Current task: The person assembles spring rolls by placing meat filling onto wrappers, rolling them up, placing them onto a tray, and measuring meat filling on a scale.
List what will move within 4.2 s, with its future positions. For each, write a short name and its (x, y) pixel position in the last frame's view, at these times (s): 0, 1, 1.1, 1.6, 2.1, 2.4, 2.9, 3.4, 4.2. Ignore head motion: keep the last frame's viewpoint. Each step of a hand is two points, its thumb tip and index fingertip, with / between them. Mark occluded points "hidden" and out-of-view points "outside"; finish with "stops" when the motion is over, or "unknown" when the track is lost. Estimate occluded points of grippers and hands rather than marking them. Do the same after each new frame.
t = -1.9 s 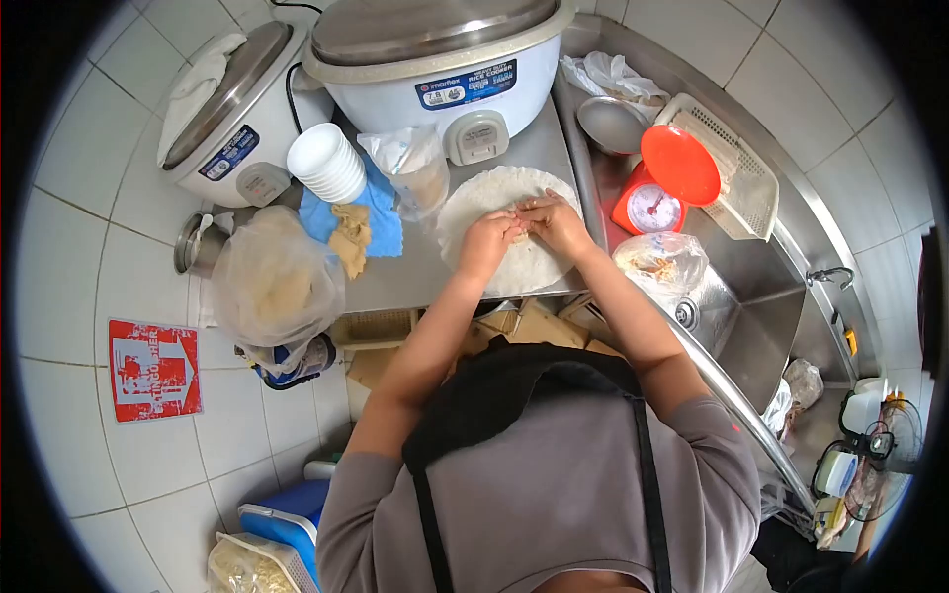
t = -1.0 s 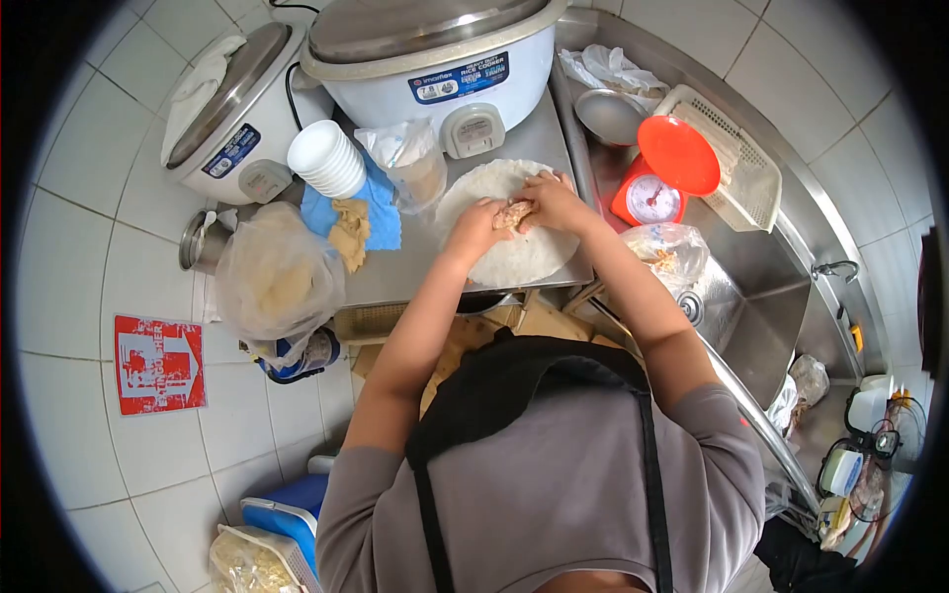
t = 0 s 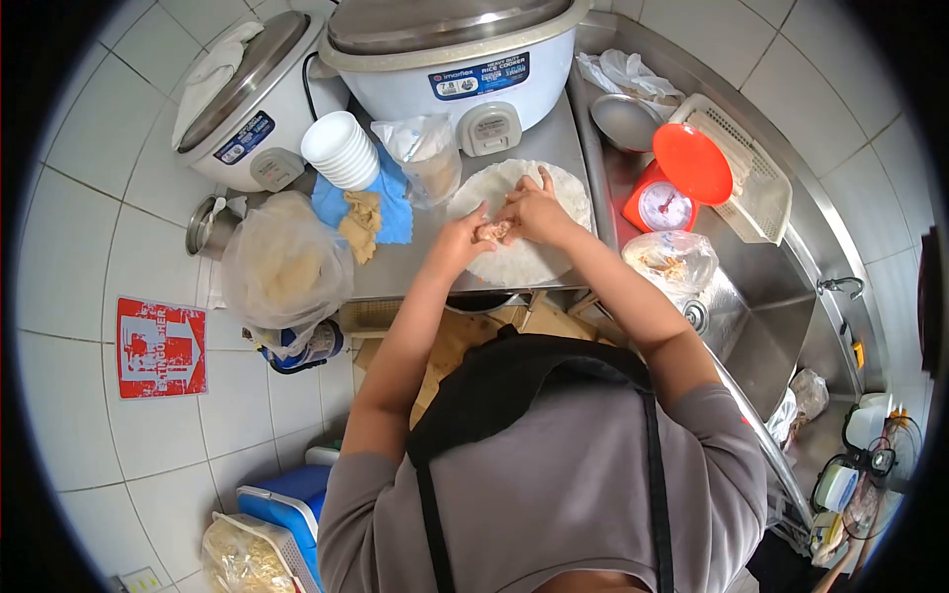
portion of meat filling: (494, 231) (498, 226) (506, 225) (515, 220) (530, 222) (537, 226) (532, 231) (521, 230) (523, 230)
left hand: (492, 238)/(488, 204) (502, 237)/(496, 222) (510, 230)/(504, 215) (517, 222)/(513, 211) (517, 234)/(518, 214) (529, 238)/(528, 218) (549, 237)/(548, 223) (566, 241)/(565, 222) (516, 239)/(514, 221)
right hand: (510, 236)/(503, 220) (509, 241)/(503, 222) (512, 240)/(505, 210) (521, 233)/(513, 215) (546, 243)/(539, 216) (540, 242)/(535, 220) (556, 248)/(552, 223) (567, 241)/(567, 224) (535, 237)/(537, 227)

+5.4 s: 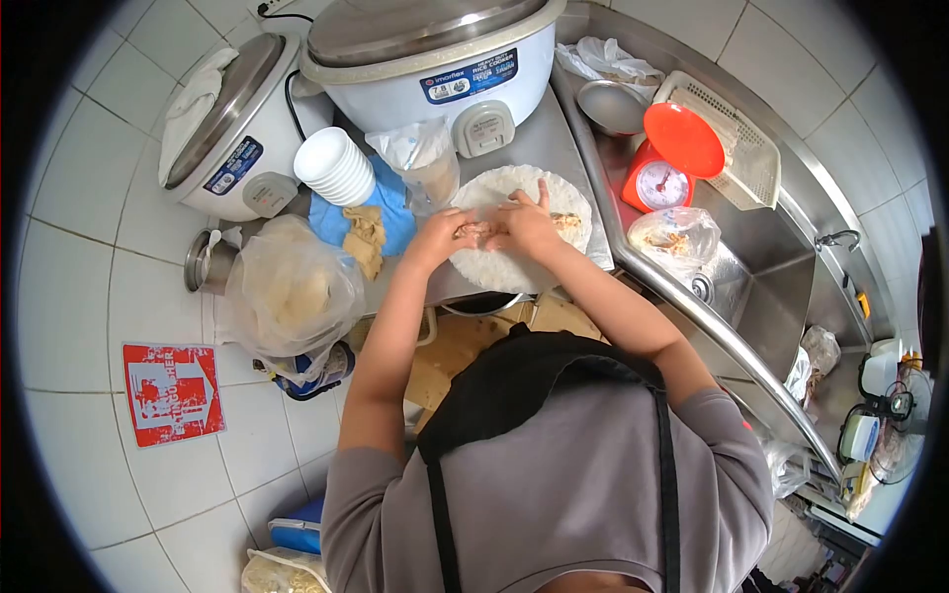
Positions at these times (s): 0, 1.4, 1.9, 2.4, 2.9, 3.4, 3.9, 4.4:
white spring roll wrapper: (519, 228) (527, 227) (516, 217) (523, 217) (523, 219) (520, 226) (527, 224) (541, 224)
portion of meat filling: (507, 228) (538, 241) hidden hidden hidden hidden hidden hidden
left hand: (474, 243)/(478, 216) (504, 264)/(500, 260) (486, 195)/(479, 195) (497, 171)/(503, 186) (494, 172)/(507, 187) (511, 177)/(520, 194) (515, 182)/(520, 194) (538, 223)/(534, 205)
right hand: (493, 247)/(492, 222) (588, 249)/(585, 243) (531, 215)/(526, 200) (487, 253)/(492, 239) (487, 261)/(481, 249) (528, 252)/(527, 239) (544, 250)/(543, 233) (571, 249)/(569, 235)

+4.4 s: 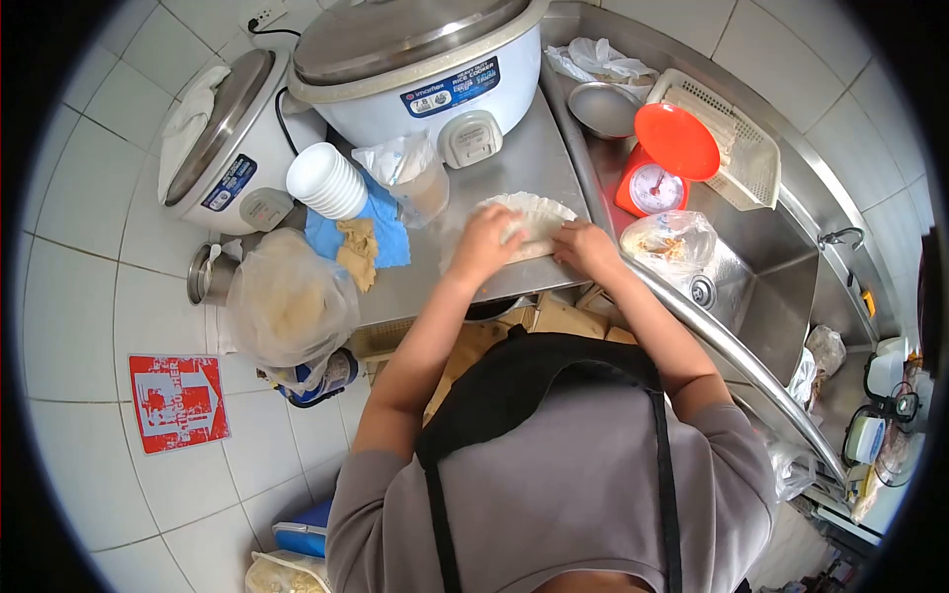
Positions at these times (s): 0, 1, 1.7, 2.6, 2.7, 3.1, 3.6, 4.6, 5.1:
white spring roll wrapper: (528, 234) (513, 242) (505, 241) (529, 225) (530, 224) (528, 226) (517, 228) (515, 233) (505, 239)
left hand: (525, 233)/(521, 215) (487, 280)/(480, 260) (479, 264)/(481, 252) (495, 246)/(496, 232) (495, 245)/(496, 232) (496, 247)/(497, 231) (473, 263)/(464, 244) (474, 267)/(441, 237) (476, 264)/(468, 247)
right hand: (561, 258)/(559, 243) (545, 266)/(542, 247) (528, 246)/(522, 241) (666, 183)/(668, 180) (678, 213)/(679, 214) (670, 225)/(669, 217) (582, 111)/(598, 111) (447, 262)/(461, 236) (539, 218)/(558, 216)

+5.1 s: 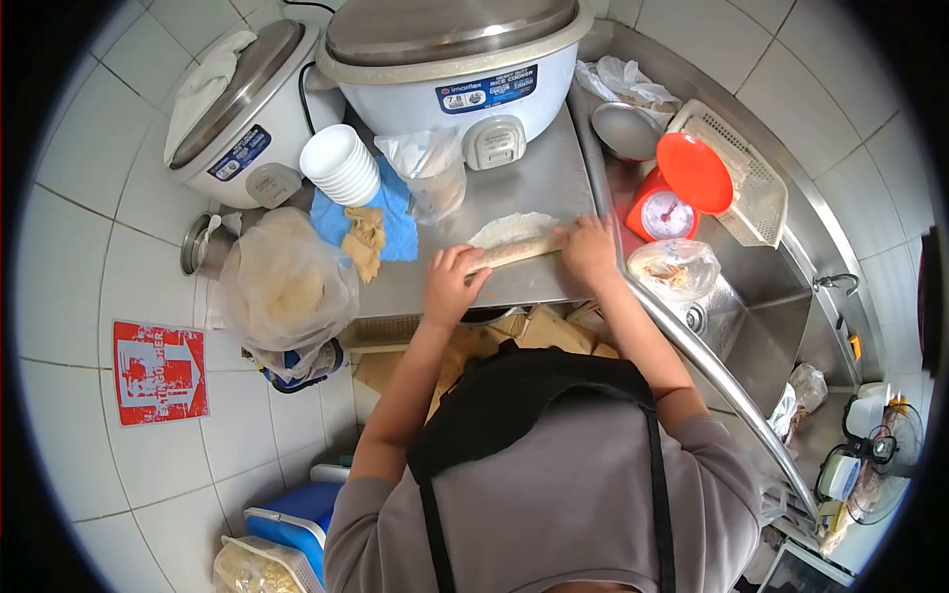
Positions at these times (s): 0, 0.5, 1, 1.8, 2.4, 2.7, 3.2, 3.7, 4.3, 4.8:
white spring roll wrapper: (517, 248) (523, 248) (520, 231) (546, 196) (577, 204) (554, 230) (516, 273) (503, 271) (471, 236) (523, 254)
left hand: (487, 269)/(481, 251) (509, 263)/(509, 249) (518, 249)/(516, 229) (559, 210)/(544, 174) (604, 180)/(594, 172) (588, 196)/(580, 197) (564, 258)/(544, 249) (553, 233)/(549, 211) (420, 150)/(424, 184) (512, 219)/(560, 243)
right hand: (554, 231)/(571, 231) (542, 248)/(540, 242) (524, 226)/(523, 222) (559, 214)/(546, 172) (586, 195)/(590, 171) (584, 206)/(569, 178) (562, 231)/(537, 242) (525, 209)/(504, 196) (494, 272)/(473, 248) (564, 184)/(538, 180)

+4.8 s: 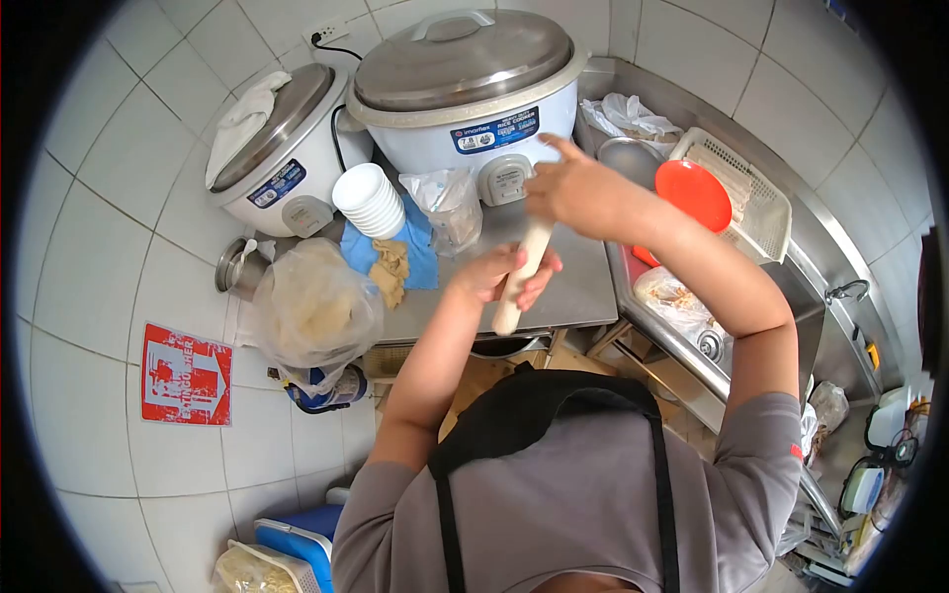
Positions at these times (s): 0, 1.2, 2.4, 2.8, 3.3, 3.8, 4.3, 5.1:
white spring roll wrapper: (523, 271) (542, 263) (486, 258) (488, 256) (513, 255) (538, 279) (548, 262) (657, 225)
left hand: (512, 240)/(557, 263) (586, 262)/(573, 250) (507, 201)/(499, 203) (492, 186)/(489, 193) (446, 214)/(461, 207) (534, 296)/(518, 262) (548, 274)/(536, 246) (671, 184)/(664, 182)
right hand: (557, 209)/(535, 206) (569, 231)/(535, 220) (485, 205)/(486, 198) (469, 226)/(478, 208) (542, 279)/(537, 260) (548, 306)/(555, 263) (549, 274)/(544, 253) (655, 262)/(644, 241)

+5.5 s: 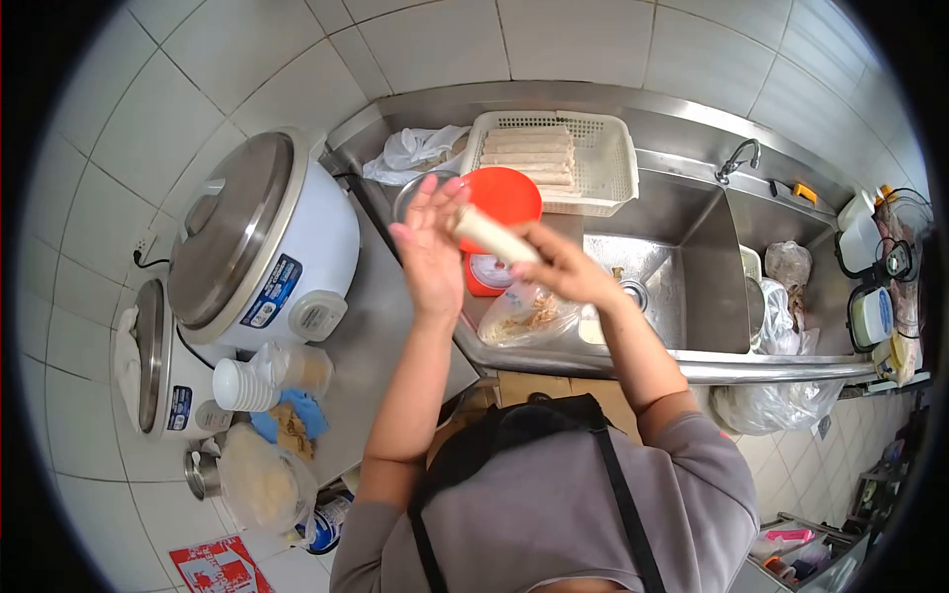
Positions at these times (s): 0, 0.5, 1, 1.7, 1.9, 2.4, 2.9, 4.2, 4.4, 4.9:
white spring roll wrapper: (500, 242) (525, 166) hidden hidden hidden hidden hidden hidden hidden hidden
white spring roll wrapper: hidden hidden hidden hidden hidden (251, 484) (167, 470) (383, 383) (381, 381) (371, 374)
left hand: (383, 225)/(437, 178) (308, 370)/(322, 350) (285, 482)/(279, 471) (271, 493)/(252, 483) (251, 526)/(250, 505) (234, 507)/(232, 506) (130, 457)/(128, 453) (393, 431)/(390, 428) (374, 402)/(365, 392) (426, 367)/(416, 349)
right hand: (513, 270)/(502, 238) (524, 179)/(520, 168) (572, 138)/(566, 131) (389, 237)/(384, 227) (353, 292)/(352, 283) (336, 321)/(336, 309) (231, 422)/(194, 376) (419, 356)/(409, 329) (396, 338)/(384, 314) (502, 335)/(504, 332)

